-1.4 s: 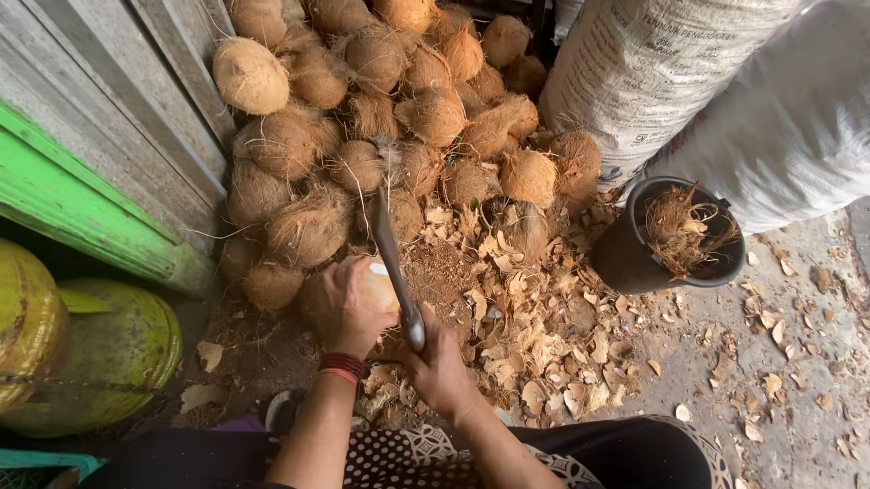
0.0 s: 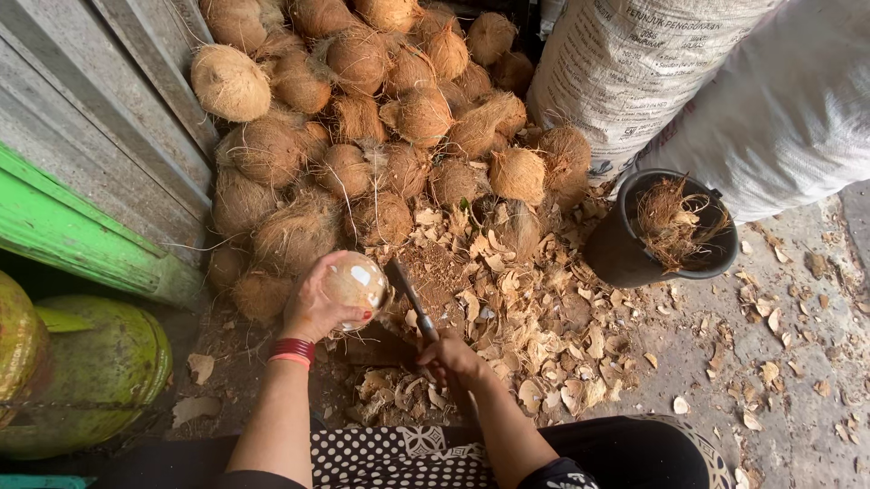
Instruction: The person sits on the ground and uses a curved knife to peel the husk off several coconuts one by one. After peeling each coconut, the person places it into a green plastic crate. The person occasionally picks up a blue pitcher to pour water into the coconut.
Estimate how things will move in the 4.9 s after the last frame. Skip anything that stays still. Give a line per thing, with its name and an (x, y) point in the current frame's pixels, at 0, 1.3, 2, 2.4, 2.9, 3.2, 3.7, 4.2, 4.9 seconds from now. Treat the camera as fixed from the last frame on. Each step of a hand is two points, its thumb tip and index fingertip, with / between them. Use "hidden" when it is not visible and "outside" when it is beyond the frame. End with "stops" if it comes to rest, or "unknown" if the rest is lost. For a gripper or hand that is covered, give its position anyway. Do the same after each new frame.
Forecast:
wooden-handled chopping knife: (421, 316) (419, 311) (433, 288) (433, 276) (388, 273) (388, 296) (374, 306) (198, 448) outside
shelled coconut with white patches: (353, 285) (372, 323) (69, 372) outside outside outside outside outside outside
left hand: (366, 320)/(343, 255) (380, 333)/(340, 277) outside/(48, 351) outside outside outside outside outside outside
right hand: (422, 358)/(426, 349) (416, 348)/(416, 334) (425, 316)/(421, 311) (426, 305)/(424, 299) (392, 307)/(386, 298) (395, 330)/(390, 320) (385, 348)/(373, 334) outside outside

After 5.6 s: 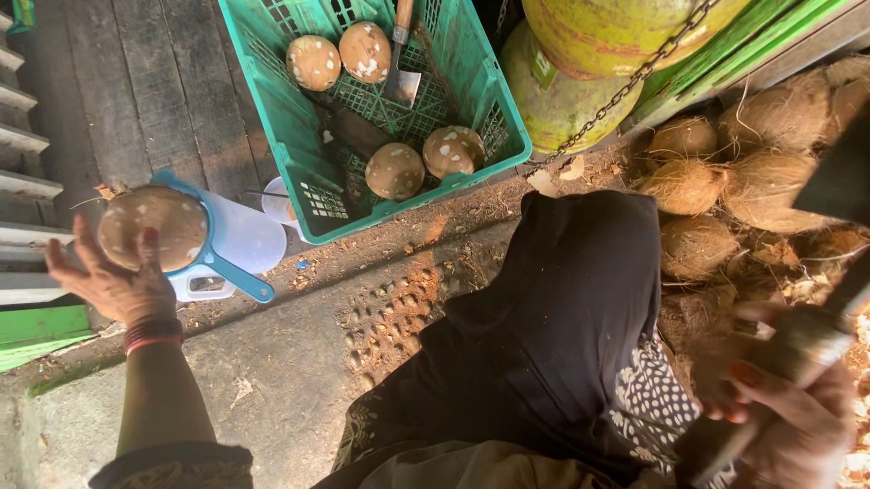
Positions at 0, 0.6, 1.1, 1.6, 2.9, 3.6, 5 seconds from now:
wooden-handled chopping knife: (822, 323) outside (856, 481) (822, 457) (797, 348) (801, 376) (817, 345)
shelled coconut with white patches: (152, 228) (161, 255) (178, 248) (149, 228) hidden hidden hidden
small brown husked coconut: (684, 186) (684, 186) (684, 186) (684, 186) (629, 183) (752, 294) (735, 279)
left hand: (159, 239)/(87, 224) (166, 268)/(120, 252) (164, 270)/(114, 251) (150, 224)/(103, 200) (661, 186)/(626, 156) (763, 339)/(814, 272) (723, 309)/(779, 263)
right hand: (745, 366)/(742, 317) outside outside outside (739, 340)/(749, 339) (749, 380)/(755, 379) (753, 366)/(767, 370)

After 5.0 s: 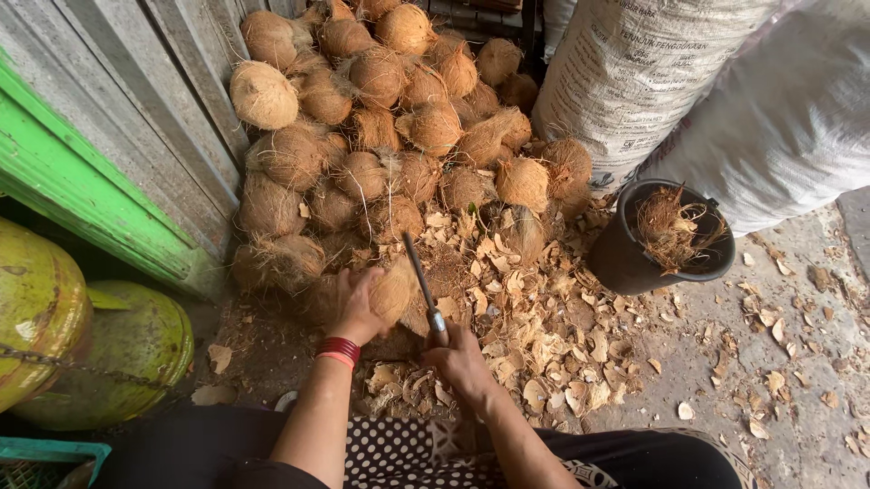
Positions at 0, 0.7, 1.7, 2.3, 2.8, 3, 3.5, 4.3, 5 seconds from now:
wooden-handled chopping knife: (431, 307) (453, 304) (428, 330) (455, 294) (446, 301) (418, 319) (411, 313) (418, 324) (436, 323)
small brown husked coconut: (385, 293) (383, 296) (352, 308) (373, 293) stops
left hand: (393, 330)/(377, 272) (385, 331)/(381, 279) (358, 291)/(321, 301) (387, 328)/(366, 262) (390, 326)/(369, 261) (391, 325)/(372, 260) (388, 327)/(377, 260) (396, 327)/(382, 259) (387, 327)/(370, 269)
right hand: (427, 360)/(433, 354) (424, 343)/(435, 349) (431, 368)/(429, 368) (446, 340)/(451, 334) (426, 355)/(435, 355) (416, 371)/(422, 365) (420, 370)/(422, 362) (426, 358)/(417, 358) (434, 362)/(435, 357)

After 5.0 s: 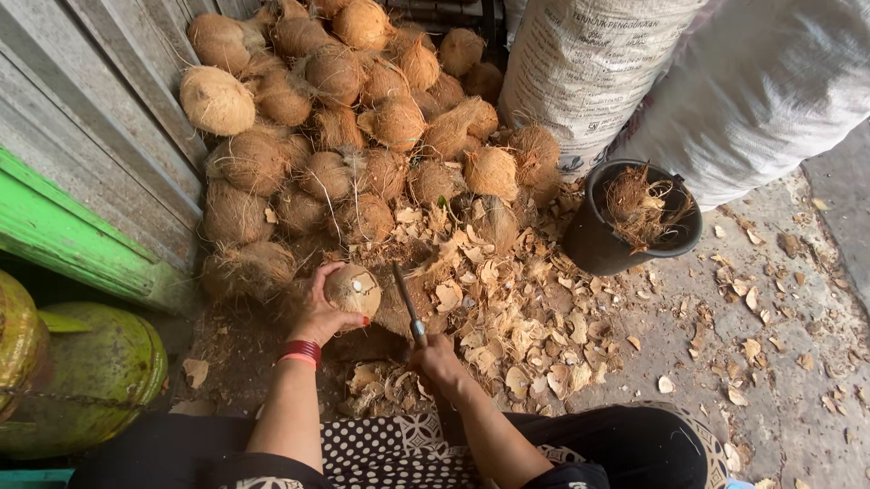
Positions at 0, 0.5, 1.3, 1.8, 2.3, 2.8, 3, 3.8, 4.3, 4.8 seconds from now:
wooden-handled chopping knife: (413, 319) (397, 325) (395, 318) (403, 330) (407, 316) (402, 320) (388, 318) (405, 310) (394, 322) (397, 318)
left hand: (364, 328)/(342, 270) (368, 321)/(347, 267) (361, 324)/(340, 272) (366, 324)/(339, 273) (381, 317)/(353, 264) (376, 318)/(354, 268) (376, 319)/(346, 265) (372, 324)/(345, 271) (367, 328)/(336, 273) (362, 334)/(343, 270)
right hand: (414, 358)/(414, 353) (396, 361)/(392, 359) (392, 360)/(397, 355) (399, 369)/(401, 365) (402, 357)/(399, 358) (401, 361)/(404, 355) (399, 359)/(394, 350) (407, 356)/(405, 351) (400, 356)/(395, 356) (395, 359)/(395, 359)

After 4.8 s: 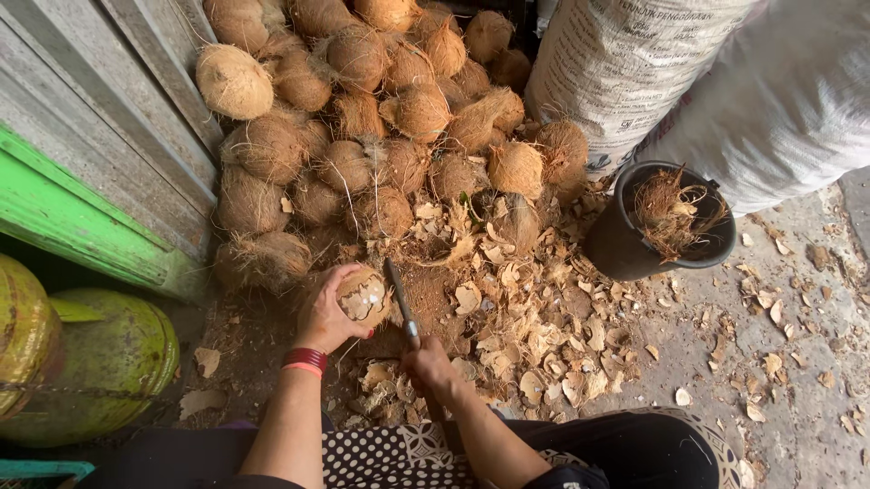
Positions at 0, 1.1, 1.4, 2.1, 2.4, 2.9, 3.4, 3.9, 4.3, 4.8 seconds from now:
wooden-handled chopping knife: (408, 318) (385, 313) (407, 293) (393, 314) (405, 290) (393, 313) (397, 317) (415, 319) (391, 311) (405, 323)
left hand: (372, 334)/(355, 268) (370, 326)/(355, 252) (366, 321)/(354, 255) (372, 324)/(353, 253) (374, 321)/(353, 249) (376, 332)/(346, 269) (364, 333)/(344, 256) (362, 336)/(347, 266) (350, 347)/(339, 272) (376, 323)/(322, 276)
right hand: (404, 360)/(404, 360) (399, 351)/(391, 349) (409, 350)/(415, 345) (396, 359)/(392, 349) (402, 347)/(409, 346) (398, 370)/(392, 360) (403, 369)/(403, 352) (407, 363)/(406, 360) (389, 365)/(396, 362) (403, 369)/(405, 368)

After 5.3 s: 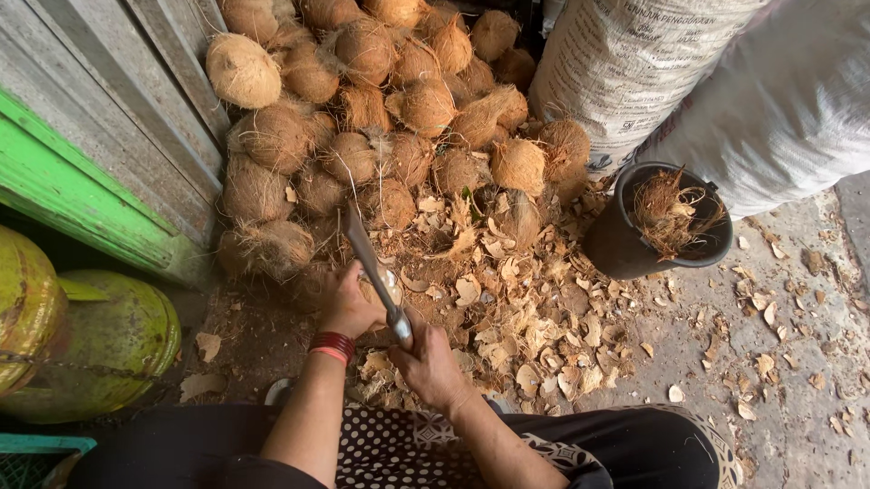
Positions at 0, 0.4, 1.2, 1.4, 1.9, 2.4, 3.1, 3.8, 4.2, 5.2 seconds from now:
wooden-handled chopping knife: (387, 302) (435, 310) (410, 316) (396, 315) (395, 314) (398, 308) (419, 307) (417, 303) (415, 307) (401, 288)
left hand: (390, 324)/(369, 269) (388, 317)/(360, 259) (381, 326)/(339, 269) (380, 317)/(334, 270) (387, 310)/(342, 271) (388, 310)/(343, 268) (381, 320)/(368, 259) (381, 318)/(362, 258) stops
right hand: (406, 356)/(399, 351) (427, 345)/(425, 347) (408, 359)/(406, 356) (407, 357)/(398, 348) (398, 361)/(388, 355) (407, 348)/(401, 349) (414, 343)/(410, 349) (413, 350)/(415, 346) (414, 347)/(410, 352) (409, 334)/(407, 332)

